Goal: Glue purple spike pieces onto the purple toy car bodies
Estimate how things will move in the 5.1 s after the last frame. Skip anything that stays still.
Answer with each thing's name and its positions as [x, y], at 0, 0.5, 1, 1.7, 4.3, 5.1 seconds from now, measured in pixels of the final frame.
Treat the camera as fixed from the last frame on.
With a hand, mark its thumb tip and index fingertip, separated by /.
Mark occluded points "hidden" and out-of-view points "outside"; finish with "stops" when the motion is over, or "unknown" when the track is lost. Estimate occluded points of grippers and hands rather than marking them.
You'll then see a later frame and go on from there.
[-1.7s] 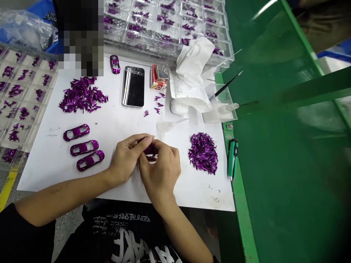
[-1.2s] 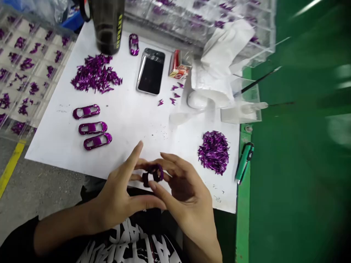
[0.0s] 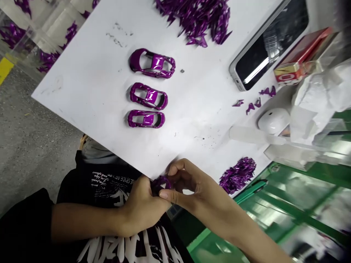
purple toy car body: [161, 184] [157, 183] [166, 221] [276, 248] [270, 151] [235, 139]
translucent white glue bottle: [251, 135] [251, 135] [251, 135] [251, 135] [291, 227] hidden
left hand: [173, 198]/[167, 193] [168, 200]/[163, 196] [178, 236]/[177, 202] [297, 243]/[284, 216] [301, 182]/[280, 142] [257, 161]/[255, 139]
right hand: [158, 188]/[168, 179] [151, 190]/[168, 179] [168, 219]/[170, 208] outside/[281, 222] [318, 208]/[285, 220] outside/[330, 87]

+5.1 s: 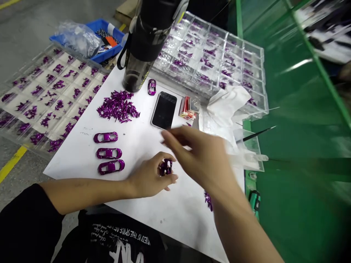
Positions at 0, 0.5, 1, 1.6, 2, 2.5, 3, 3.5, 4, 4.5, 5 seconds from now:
purple toy car body: [166, 167] [168, 168] [165, 166] [164, 165] [166, 170] [162, 175] [159, 171] [158, 173] [165, 188] [171, 198] [165, 186]
thin needle tool: [290, 166] [290, 166] [290, 166] [290, 166] [290, 166] [290, 166] [290, 166] [290, 166] [290, 166] [290, 166] [278, 161]
small purple spike piece: hidden [136, 115] [144, 117] [143, 112] [200, 180] [186, 181] [180, 174] hidden hidden hidden hidden
left hand: [179, 179]/[175, 164] [178, 180]/[176, 167] [179, 180]/[177, 167] [182, 181]/[176, 165] [192, 176]/[177, 160] [195, 186]/[183, 167] [184, 186]/[179, 169] [180, 185]/[181, 172] [183, 200]/[199, 178] [177, 210]/[183, 201] [160, 202]/[168, 206]
right hand: [161, 136]/[160, 142] [141, 119]/[136, 114] [147, 115]/[142, 111] [145, 109]/[141, 112] [205, 179]/[194, 173] [188, 192]/[185, 178] [179, 180]/[176, 173] [182, 184]/[179, 173] [179, 195]/[178, 177] [272, 181]/[270, 173] [283, 159]/[291, 153]

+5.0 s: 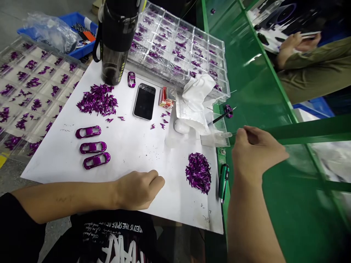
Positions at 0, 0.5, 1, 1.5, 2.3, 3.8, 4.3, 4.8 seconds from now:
purple toy car body: [151, 173] [144, 165] [142, 168] [140, 168] [136, 169] [340, 232] stops
purple toy car body: [228, 111] [228, 111] [228, 111] [228, 111] [228, 111] [228, 111] [228, 111] [199, 137]
thin needle tool: [237, 134] [225, 163] [177, 156] [177, 154] hidden hidden hidden hidden
left hand: [147, 186]/[154, 188] [146, 165]/[153, 160] [148, 165]/[156, 159] [158, 167]/[155, 160] [166, 176]/[172, 166] [136, 152]/[138, 161] [144, 152]/[141, 158] [145, 152]/[144, 160]
right hand: [240, 132]/[246, 126] [240, 164]/[239, 149] [179, 156]/[192, 147] [180, 157]/[195, 149] [273, 127]/[269, 127] unknown

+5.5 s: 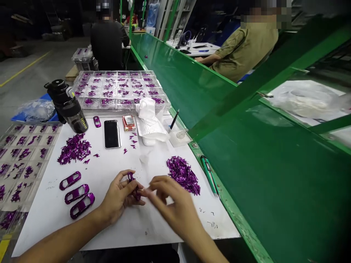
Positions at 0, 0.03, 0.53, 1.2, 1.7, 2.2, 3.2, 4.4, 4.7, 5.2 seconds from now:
translucent white glue bottle: [145, 158] [145, 158] [155, 164] [169, 199] [166, 194] [156, 177] [145, 157] stops
small purple spike piece: hidden hidden hidden hidden hidden hidden [164, 163] [124, 174] hidden hidden
left hand: [140, 179]/[135, 173] [139, 178]/[133, 172] [134, 179]/[129, 167] [135, 180]/[129, 167] [134, 180]/[129, 167] [131, 180]/[128, 168] [132, 182]/[127, 173] [122, 170]/[126, 171] [123, 171]/[126, 171] [125, 181]/[130, 179]
right hand: [144, 185]/[148, 187] [148, 177]/[152, 182] [148, 153]/[147, 158] [146, 187]/[153, 199] [142, 180]/[149, 192] unknown

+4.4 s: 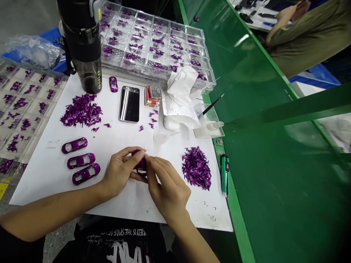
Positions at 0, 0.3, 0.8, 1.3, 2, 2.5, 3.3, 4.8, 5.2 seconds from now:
purple toy car body: [141, 163] [141, 163] [144, 174] [119, 236] [125, 226] [123, 223] [123, 219] [146, 193] [146, 168]
translucent white glue bottle: [162, 138] [162, 138] [162, 138] [162, 138] [162, 138] [162, 138] [162, 138] [162, 138] [180, 145]
left hand: [144, 150]/[145, 152] [145, 152]/[146, 151] [150, 166]/[154, 163] [132, 261]/[119, 207] [134, 243]/[128, 233] [132, 240]/[132, 222] [132, 235]/[131, 226] [156, 197]/[152, 175] [163, 168]/[149, 152]
right hand: [150, 166]/[142, 156] [142, 169]/[141, 155] [145, 173]/[142, 166] [124, 242]/[120, 219] [124, 226]/[123, 214] [117, 220]/[125, 210] [114, 219]/[123, 211] [174, 152]/[176, 143] [193, 136]/[174, 140]

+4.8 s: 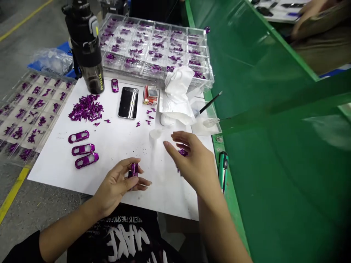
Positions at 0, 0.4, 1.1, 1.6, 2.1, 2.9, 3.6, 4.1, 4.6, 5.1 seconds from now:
purple toy car body: [133, 172] [136, 154] [134, 146] [134, 146] [133, 145] [136, 157] [132, 152] [137, 151] [136, 152] [138, 157]
translucent white glue bottle: [157, 134] [172, 138] [179, 173] [179, 171] [180, 138] hidden [161, 135] stops
small purple spike piece: [108, 121] [108, 121] [108, 121] [108, 121] [108, 121] [108, 121] [146, 152] [141, 151] hidden hidden
left hand: [140, 175]/[141, 160] [149, 153]/[141, 142] [147, 151]/[141, 136] [147, 150]/[141, 137] [145, 149]/[142, 137] [143, 164]/[145, 156] [141, 148]/[141, 140] [147, 156]/[145, 143] [144, 159]/[147, 141] [145, 164]/[143, 135]
right hand: [162, 142]/[167, 136] [174, 125]/[163, 131] [162, 158]/[170, 174] [161, 157]/[163, 166] [178, 134]/[176, 131] [109, 121]/[107, 121] [143, 154]/[145, 150] [141, 151]/[142, 147] [139, 154]/[138, 153] [141, 161]/[139, 146]

